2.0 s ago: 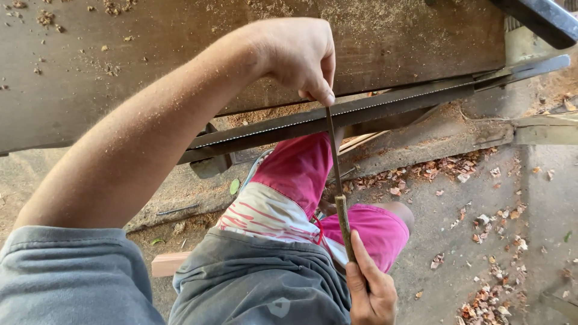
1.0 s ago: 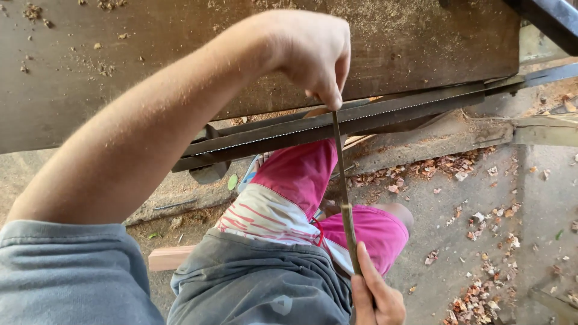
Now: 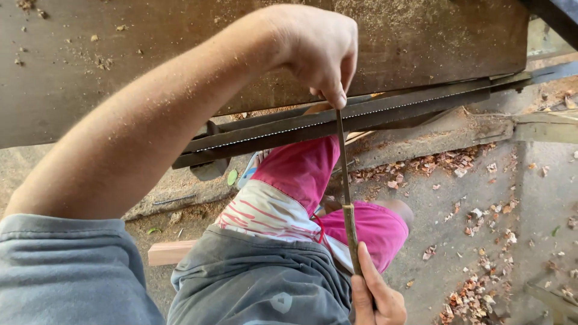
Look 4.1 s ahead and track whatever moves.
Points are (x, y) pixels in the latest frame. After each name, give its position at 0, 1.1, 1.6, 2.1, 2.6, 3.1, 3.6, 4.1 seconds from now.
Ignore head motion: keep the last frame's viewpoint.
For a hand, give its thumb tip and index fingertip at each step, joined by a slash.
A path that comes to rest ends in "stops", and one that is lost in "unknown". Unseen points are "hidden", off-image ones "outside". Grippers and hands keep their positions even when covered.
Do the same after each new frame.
metal file with wooden handle: (348, 202) (342, 172) (345, 175) (341, 157) (344, 190) (340, 160) (346, 139) (344, 194)
left hand: (339, 107)/(335, 98) (336, 74)/(331, 65) (345, 70)/(337, 63) (332, 55)/(327, 50) (339, 91)/(331, 82) (333, 60)/(326, 54) (342, 37)/(332, 37) (335, 97)/(332, 86)
right hand: (357, 275)/(367, 247) (350, 244)/(359, 215) (355, 252)/(364, 222) (349, 230)/(358, 200) (354, 262)/(361, 234) (349, 233)/(357, 203) (350, 215)/(361, 186) (352, 264)/(360, 237)

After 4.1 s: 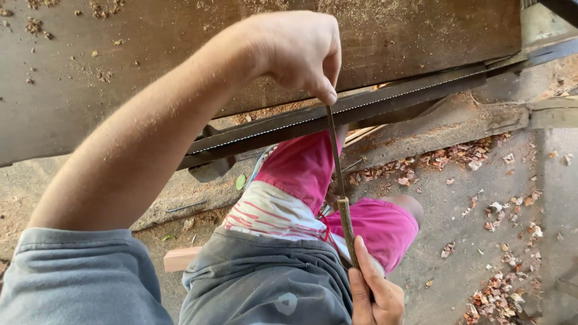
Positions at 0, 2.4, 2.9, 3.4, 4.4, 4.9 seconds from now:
metal file with wooden handle: (342, 196) (391, 136) (371, 135) (357, 152) (349, 153) (349, 170)
left hand: (328, 97)/(324, 86) (323, 76)/(301, 62) (316, 81)/(306, 48) (344, 39)/(338, 31) (339, 55)/(336, 49) (340, 73)/(333, 67)
right hand: (355, 267)/(361, 239) (385, 211)/(398, 182) (376, 207)/(385, 180) (367, 219)/(374, 191) (360, 222)/(368, 193) (361, 239)/(367, 212)

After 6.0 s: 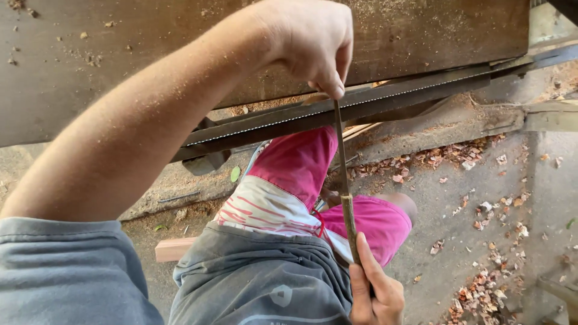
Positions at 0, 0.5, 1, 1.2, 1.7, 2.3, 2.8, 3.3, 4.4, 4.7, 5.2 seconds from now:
metal file with wooden handle: (346, 193) (346, 142) (341, 181) (340, 152) (340, 175) (339, 176) (344, 145) (343, 197) (343, 161) (340, 195) (335, 139)
left hand: (337, 98)/(335, 91) (337, 55)/(332, 50) (332, 89)/(328, 79) (333, 50)/(329, 46) (335, 73)/(328, 66) (331, 80)/(325, 72) (338, 27)/(330, 22) (334, 101)/(328, 93) (342, 48)/(333, 44) (328, 97)/(323, 90) (325, 28)/(318, 30)
right hand: (356, 265)/(364, 238) (353, 221)/(362, 190) (350, 252)/(359, 223) (347, 226)/(356, 197) (351, 247)/(359, 220) (348, 248)/(355, 221) (350, 223)/(361, 193) (352, 267)/(361, 240) (352, 234)/(361, 204) (352, 266)/(358, 238) (341, 215)/(350, 185)

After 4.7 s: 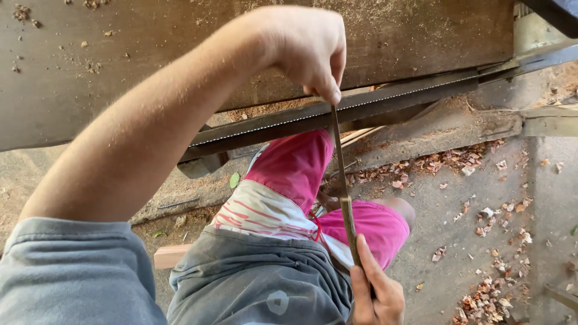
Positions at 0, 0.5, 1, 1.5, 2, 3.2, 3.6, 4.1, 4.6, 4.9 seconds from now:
metal file with wooden handle: (345, 195) (340, 140) (344, 196) (339, 135) (345, 190) (343, 158) (350, 152) (346, 180) (343, 141) (352, 159)
left hand: (334, 98)/(328, 91) (330, 29)/(322, 31) (336, 100)/(332, 94) (332, 29)/(326, 27) (334, 95)/(330, 89) (330, 58)/(324, 51) (351, 37)/(342, 34) (336, 85)/(334, 78) (338, 36)/(331, 29) (355, 39)/(345, 39)
right hand: (357, 267)/(364, 238) (346, 215)/(355, 185) (355, 266)/(364, 239) (346, 210)/(355, 180) (355, 263)/(363, 235) (356, 229)/(363, 198) (360, 227)/(369, 197) (353, 254)/(362, 226) (351, 214)/(360, 184) (360, 233)/(370, 206)

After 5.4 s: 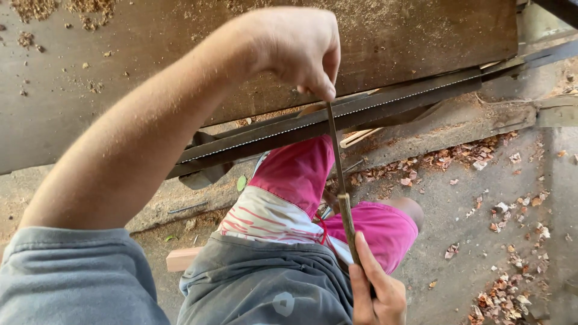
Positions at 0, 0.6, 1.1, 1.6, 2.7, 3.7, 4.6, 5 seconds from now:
metal file with wooden handle: (342, 192) (337, 145) (347, 161) (343, 196) (337, 168) (335, 151) (338, 159) (348, 140)
left hand: (327, 100)/(323, 94) (325, 41)/(319, 36) (341, 50)/(332, 50) (326, 99)/(323, 93) (325, 71)/(320, 67) (319, 49)/(315, 45) (323, 55)/(320, 51) (341, 16)/(331, 19)
right hand: (356, 264)/(363, 234) (348, 219)/(357, 188) (358, 236)/(367, 206) (360, 269)/(367, 241) (351, 243)/(358, 214) (346, 225)/(353, 194) (349, 233)/(357, 204) (356, 221)/(366, 192)

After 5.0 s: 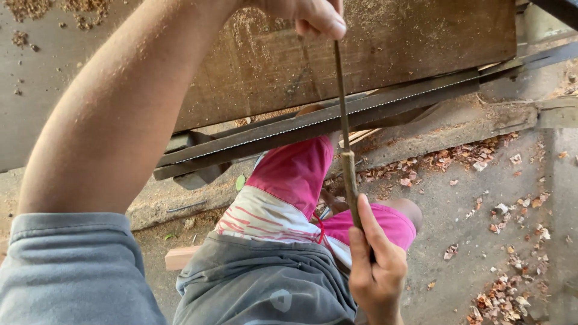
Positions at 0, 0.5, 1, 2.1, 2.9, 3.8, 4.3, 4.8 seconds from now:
metal file with wooden handle: (347, 149) (340, 202) (334, 152) (338, 168) (337, 190) (338, 197) (330, 139) (335, 188)
left hand: (338, 27)/(329, 29) (323, 110)/(321, 103) (319, 48)/(315, 44) (324, 68)/(321, 61) (321, 95)/(316, 90) (322, 103)/(316, 97) (320, 35)/(316, 32) (321, 94)/(317, 90)
right hand: (355, 229)/(365, 200) (355, 273)/(362, 247) (346, 226)/(353, 195) (349, 240)/(356, 211) (355, 264)/(360, 236) (354, 268)/(361, 241) (340, 214)/(349, 184) (351, 262)/(357, 234)

